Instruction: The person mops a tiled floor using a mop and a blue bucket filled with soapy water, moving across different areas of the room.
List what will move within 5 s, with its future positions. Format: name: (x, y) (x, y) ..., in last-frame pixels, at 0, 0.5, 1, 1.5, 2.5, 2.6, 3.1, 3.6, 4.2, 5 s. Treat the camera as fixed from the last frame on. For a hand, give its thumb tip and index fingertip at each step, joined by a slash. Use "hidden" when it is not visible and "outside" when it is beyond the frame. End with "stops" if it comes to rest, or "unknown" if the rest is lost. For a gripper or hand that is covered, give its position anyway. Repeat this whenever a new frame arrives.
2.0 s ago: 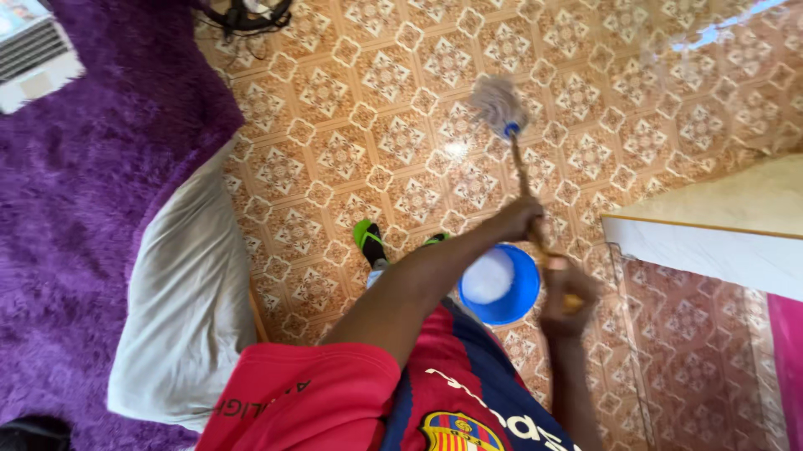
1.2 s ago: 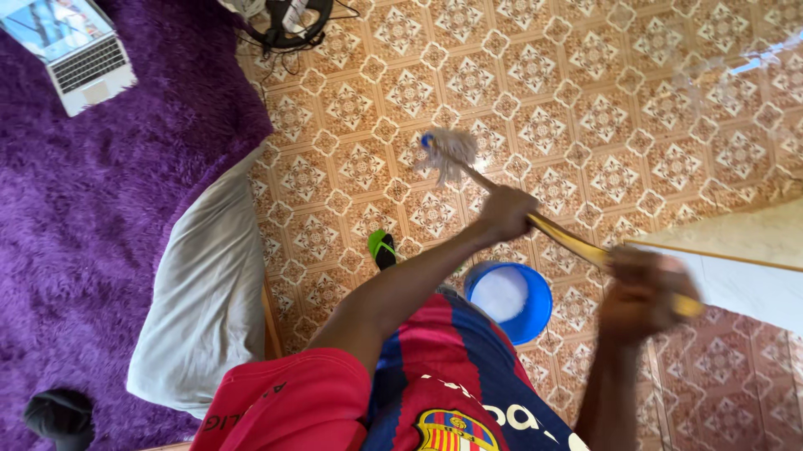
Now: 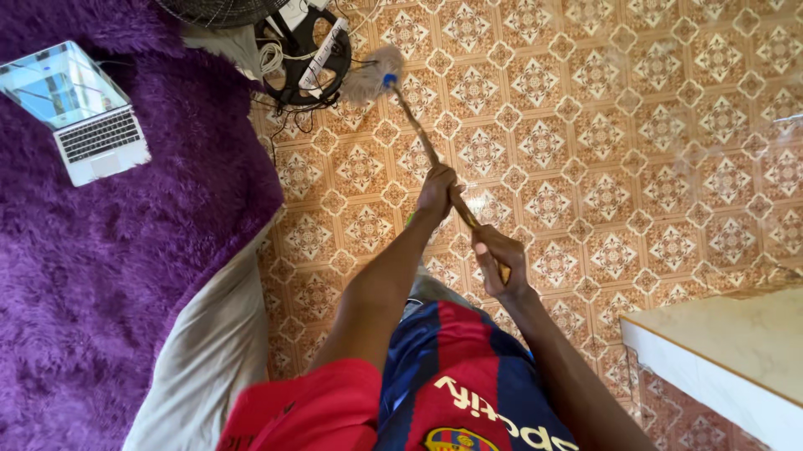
wooden-handled string mop: (428, 148) (491, 108) (492, 152) (551, 106) (632, 133) (642, 127) (612, 110) outside outside outside
left hand: (458, 184)/(453, 185) (546, 149)/(537, 148) (552, 183)/(546, 186) (583, 151)/(570, 157) (655, 184)/(639, 191) (664, 176)/(649, 186) (618, 156)/(616, 161) (583, 52)/(578, 58) outside outside
right hand: (477, 244)/(478, 255) (662, 140)/(644, 171) (760, 160)/(735, 199) (642, 177)/(614, 192) outside/(775, 204) outside outside/(769, 209) outside/(765, 33) outside outside

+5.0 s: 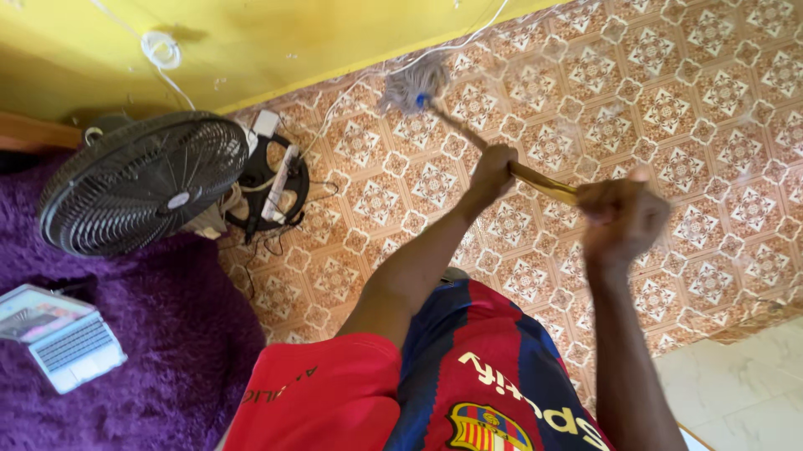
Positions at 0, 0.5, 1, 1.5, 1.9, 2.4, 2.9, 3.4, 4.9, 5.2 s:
wooden-handled string mop: (474, 139) (500, 193) (479, 131) (521, 191) (512, 158) (520, 127) (577, 150) (584, 225) (648, 402) (684, 410)
left hand: (519, 165)/(514, 170) (551, 218)/(552, 220) (504, 165)/(500, 172) (570, 218)/(574, 216) (534, 196)/(532, 191) (541, 169)/(539, 176) (594, 192)/(587, 195) (608, 275)/(598, 274) (617, 417)/(620, 414) (643, 418)/(642, 417)
right hand: (631, 181)/(604, 215) (780, 198)/(739, 261) (556, 204)/(544, 238) (697, 163)/(679, 234) (558, 229)/(551, 246) (583, 233)/(574, 255) (710, 213)/(671, 233) outside/(777, 399) outside outside

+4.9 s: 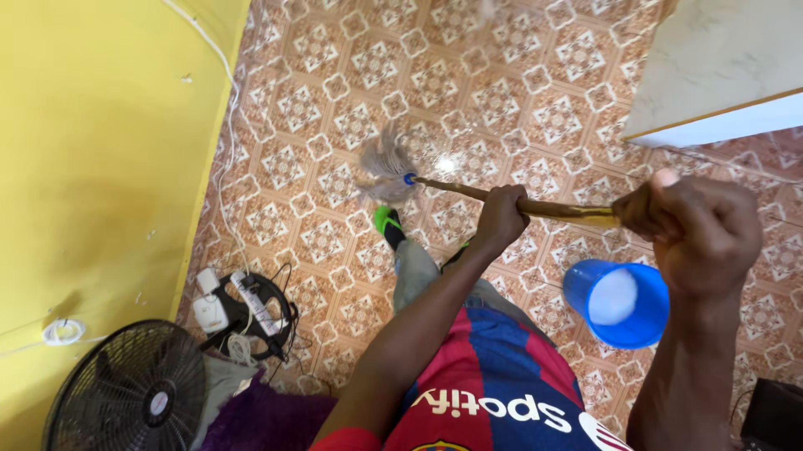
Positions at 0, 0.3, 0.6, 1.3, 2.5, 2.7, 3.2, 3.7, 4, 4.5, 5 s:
wooden-handled string mop: (474, 193) (523, 159) (539, 136) (598, 209) (698, 249) (741, 221) (754, 113) (697, 118) (680, 210) (757, 374) (708, 420)
left hand: (525, 210)/(522, 207) (553, 185)/(550, 185) (551, 184)/(548, 172) (625, 250)/(620, 234) (655, 302)/(665, 304) (705, 260)/(702, 271) (701, 195)/(704, 197) (645, 154)/(659, 148) (663, 188)/(664, 196) (776, 441)/outside outside
right hand: (669, 184)/(665, 246) (597, 236)/(588, 247) (551, 249)/(551, 253) outside/(785, 317) outside outside/(787, 334) outside/(798, 216) (793, 272)/(749, 246) outside outside unknown

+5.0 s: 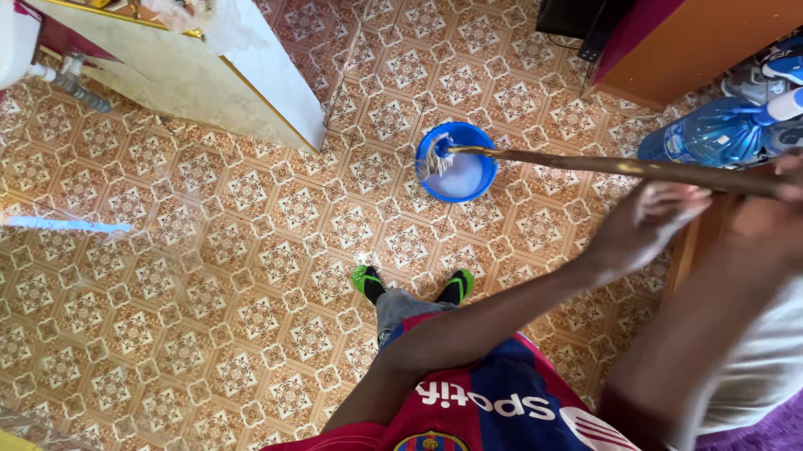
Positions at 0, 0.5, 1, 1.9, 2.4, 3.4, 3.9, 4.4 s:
wooden-handled string mop: (490, 198) (542, 206) (553, 127) (541, 126) (519, 182) (535, 123) (519, 119) (440, 52)
left hand: (685, 202)/(690, 193) (540, 203)/(539, 206) (529, 196)/(520, 210) (498, 195)/(492, 210) (491, 202)/(486, 209) (487, 211)/(485, 221) (506, 135)/(539, 145) (479, 59)/(492, 65)

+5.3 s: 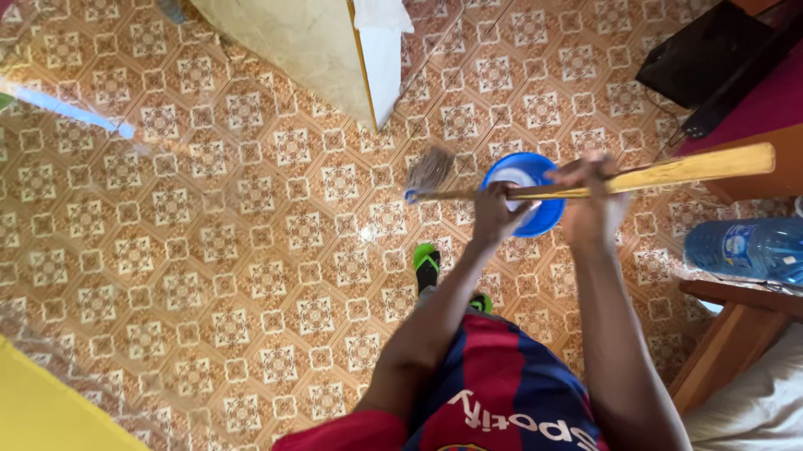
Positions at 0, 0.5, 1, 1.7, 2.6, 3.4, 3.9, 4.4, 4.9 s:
wooden-handled string mop: (521, 193) (499, 174) (454, 165) (449, 146) (573, 136) (632, 48) outside (573, 92) (534, 165)
left hand: (537, 205)/(521, 193) (507, 160)/(505, 161) (504, 173)/(491, 176) (486, 147)/(488, 151) (599, 175)/(592, 174) (624, 109)/(627, 104) (616, 43)/(605, 39) (595, 119)/(583, 117) (562, 167)/(558, 157)
right hand: (586, 161)/(592, 175) (575, 191)/(559, 204) (592, 176)/(594, 212) (517, 176)/(512, 191) (661, 158)/(660, 194) (711, 100)/(684, 113) (703, 7)/(686, 40) (723, 108)/(708, 138) (713, 130)/(711, 166)

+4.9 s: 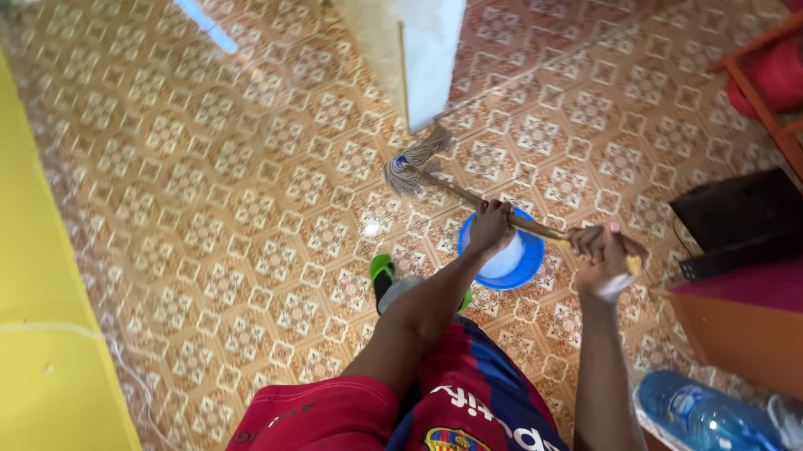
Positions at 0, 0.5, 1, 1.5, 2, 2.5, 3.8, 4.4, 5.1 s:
wooden-handled string mop: (472, 198) (381, 190) (374, 232) (279, 236) (270, 242) (313, 295) (97, 362) (63, 345) (3, 337)
left hand: (508, 220)/(510, 211) (446, 211)/(442, 209) (450, 238)/(450, 232) (341, 229)/(343, 231) (343, 214)/(336, 223) (379, 245)/(377, 249) (177, 306)/(173, 314) (134, 275)/(131, 283) (91, 288)/(96, 289)
right hand: (608, 227)/(595, 260) (459, 241)/(452, 252) (531, 193)/(514, 216) (365, 220)/(361, 246) (304, 218)/(322, 249) (354, 162)/(381, 199) (67, 415)/(106, 397) outside/(14, 270) outside

